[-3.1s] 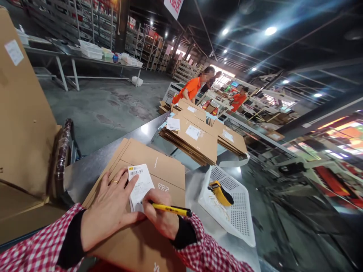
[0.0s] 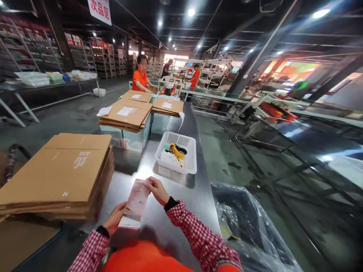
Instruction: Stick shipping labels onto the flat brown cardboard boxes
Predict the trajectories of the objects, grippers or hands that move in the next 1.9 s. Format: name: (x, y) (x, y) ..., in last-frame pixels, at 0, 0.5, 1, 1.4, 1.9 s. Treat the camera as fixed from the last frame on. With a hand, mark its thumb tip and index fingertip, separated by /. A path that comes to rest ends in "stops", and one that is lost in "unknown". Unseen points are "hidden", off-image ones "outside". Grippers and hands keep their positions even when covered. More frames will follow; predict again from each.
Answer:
pen-marked shipping label: (137, 200) (142, 199) (135, 206) (128, 215) (128, 216)

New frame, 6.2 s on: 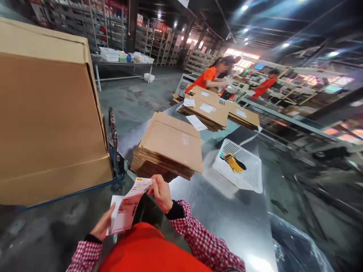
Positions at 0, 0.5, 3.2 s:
stack of shipping labels: (120, 215) (138, 191) hidden
printed shipping label: (133, 199) (140, 189) hidden

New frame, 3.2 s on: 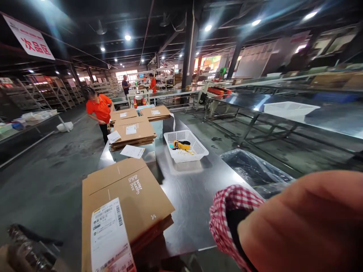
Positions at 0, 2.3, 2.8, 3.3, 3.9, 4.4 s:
printed shipping label: hidden (113, 267) (117, 229) (121, 219) (120, 219) hidden

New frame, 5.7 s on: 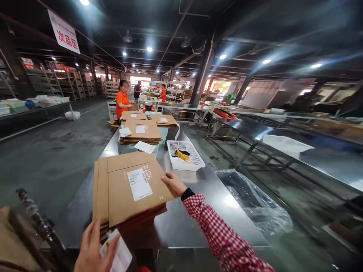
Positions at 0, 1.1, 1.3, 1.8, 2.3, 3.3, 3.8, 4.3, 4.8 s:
stack of shipping labels: (116, 253) (148, 257) (139, 254) (120, 262) (117, 270) (118, 246) (132, 244) (155, 240) (133, 253)
printed shipping label: hidden (143, 249) (136, 247) (122, 251) (132, 229) (132, 184) (194, 187) (192, 217) (192, 217)
flat brown cardboard box: hidden (126, 184) (126, 184) (126, 184) (126, 184) (129, 186) (188, 184) (192, 211) (192, 211)
left hand: (109, 237)/(105, 218) (141, 261)/(136, 248) (133, 245)/(129, 242) (119, 242)/(119, 235) (110, 253)/(117, 246) (108, 233)/(109, 230) unknown

